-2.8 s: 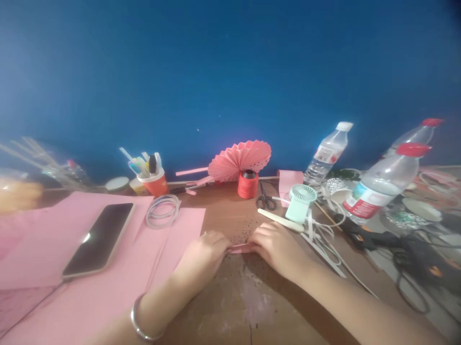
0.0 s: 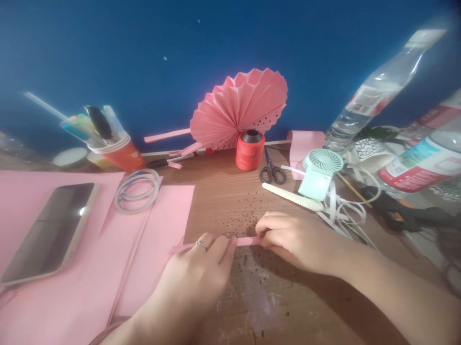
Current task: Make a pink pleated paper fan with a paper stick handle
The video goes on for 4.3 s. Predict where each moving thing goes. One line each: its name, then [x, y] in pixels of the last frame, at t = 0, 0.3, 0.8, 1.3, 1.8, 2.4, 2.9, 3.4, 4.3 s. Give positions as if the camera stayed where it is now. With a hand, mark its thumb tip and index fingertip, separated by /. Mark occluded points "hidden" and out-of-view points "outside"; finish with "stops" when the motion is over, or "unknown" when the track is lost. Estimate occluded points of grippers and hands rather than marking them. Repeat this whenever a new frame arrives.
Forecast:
pink accordion-folded paper strip: [241, 241] [241, 242] [242, 239] [239, 238] [239, 238] [241, 238] [243, 238] [248, 247] [227, 256]
left hand: [215, 257]/[230, 241] [215, 254]/[228, 242] [221, 254]/[234, 247] [215, 255]/[230, 248] [216, 253]/[241, 237] [218, 251]/[235, 238] [216, 252]/[238, 238] [231, 260]/[238, 263] unknown
right hand: [265, 243]/[264, 252] [268, 244]/[269, 255] [265, 240]/[265, 250] [268, 239]/[268, 249] [260, 231]/[259, 236] [268, 236]/[278, 241] [276, 234]/[286, 241] [263, 210]/[278, 242] [257, 216]/[275, 245]

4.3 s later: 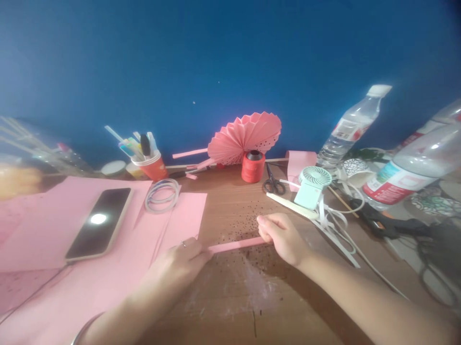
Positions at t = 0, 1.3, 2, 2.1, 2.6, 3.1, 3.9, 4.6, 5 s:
right hand: [257, 215]/[271, 239] [241, 252]/[232, 247] [258, 246]/[253, 249] [267, 244]/[274, 251] [259, 241]/[258, 239] [252, 240]/[243, 235] [246, 241]/[250, 242] stops

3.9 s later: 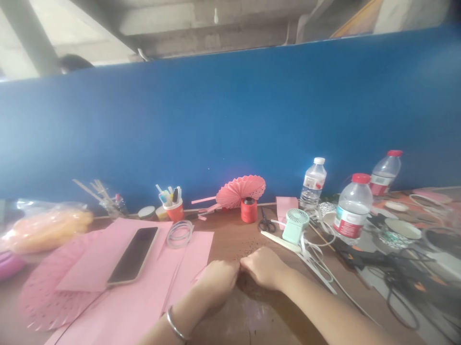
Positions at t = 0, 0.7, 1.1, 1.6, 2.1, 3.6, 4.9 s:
pink accordion-folded paper strip: [239, 267] [240, 269] [240, 270] [244, 258] [243, 246] [240, 255] [236, 252]
left hand: [235, 277]/[234, 282] [232, 279]/[229, 284] [233, 277]/[232, 282] [231, 264]/[232, 269] [232, 253]/[229, 268] [238, 252]/[242, 266] [237, 251]/[236, 253]
right hand: [247, 268]/[251, 272] [245, 269]/[250, 273] [244, 269]/[250, 274] [258, 253]/[263, 259] [269, 221]/[269, 222] unknown

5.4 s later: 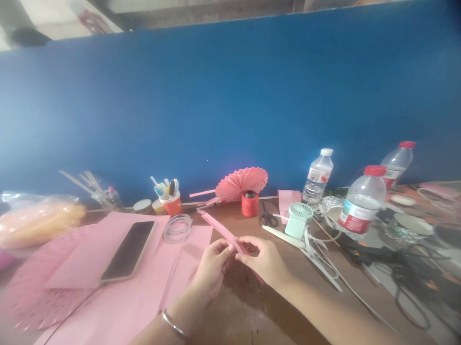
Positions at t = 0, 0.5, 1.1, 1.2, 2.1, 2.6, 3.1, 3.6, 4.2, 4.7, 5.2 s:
pink accordion-folded paper strip: [235, 244] [238, 245] [237, 247] [235, 247] [236, 259] [238, 261] [242, 250] [241, 238] [241, 245] [239, 242] [239, 247]
left hand: [235, 245]/[237, 245] [234, 243]/[234, 239] [229, 242]/[231, 240] [231, 242]/[233, 239] [243, 253]/[248, 243] [239, 266]/[247, 261] [232, 254]/[234, 261] [220, 240]/[220, 247] [230, 250]/[236, 235] [224, 242]/[229, 241] [231, 251]/[234, 242]
right hand: [238, 256]/[236, 241] [247, 239]/[243, 235] [244, 245]/[246, 242] [244, 246]/[244, 244] [237, 256]/[235, 255] [245, 250]/[242, 256] [252, 239]/[252, 246] [269, 221]/[270, 226] [256, 232]/[258, 238] [260, 226]/[260, 231] [250, 239]/[251, 238]

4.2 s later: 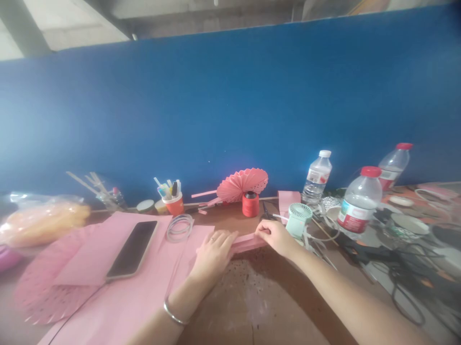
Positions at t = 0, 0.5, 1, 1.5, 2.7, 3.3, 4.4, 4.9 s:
pink accordion-folded paper strip: [242, 243] [240, 241] [240, 245] [238, 246] [243, 247] [242, 255] [242, 254] [241, 242]
left hand: [231, 248]/[237, 234] [225, 241]/[230, 240] [232, 249]/[235, 241] [232, 247]/[236, 251] [224, 242]/[224, 238] [233, 256]/[236, 252] [233, 255]/[233, 245] [229, 242]/[223, 227]
right hand: [256, 231]/[259, 237] [260, 225]/[261, 231] [251, 238]/[252, 237] [250, 238]/[251, 224] [259, 244]/[259, 241] [253, 251]/[250, 251] [253, 252]/[254, 250] [254, 233]/[256, 236]

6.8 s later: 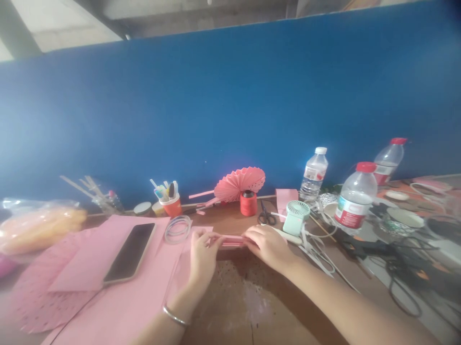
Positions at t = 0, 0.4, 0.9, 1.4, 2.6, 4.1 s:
pink accordion-folded paper strip: [235, 241] [238, 250] [239, 244] [239, 253] [238, 244] [234, 272]
left hand: [222, 237]/[221, 240] [232, 248]/[233, 251] [219, 240]/[222, 243] [229, 248]/[231, 252] [232, 246]/[236, 239] [242, 254]/[245, 266]
right hand: [246, 240]/[244, 240] [242, 246]/[245, 250] [254, 234]/[252, 238] [246, 245]/[249, 249] [251, 237]/[249, 243] [256, 220]/[252, 224]

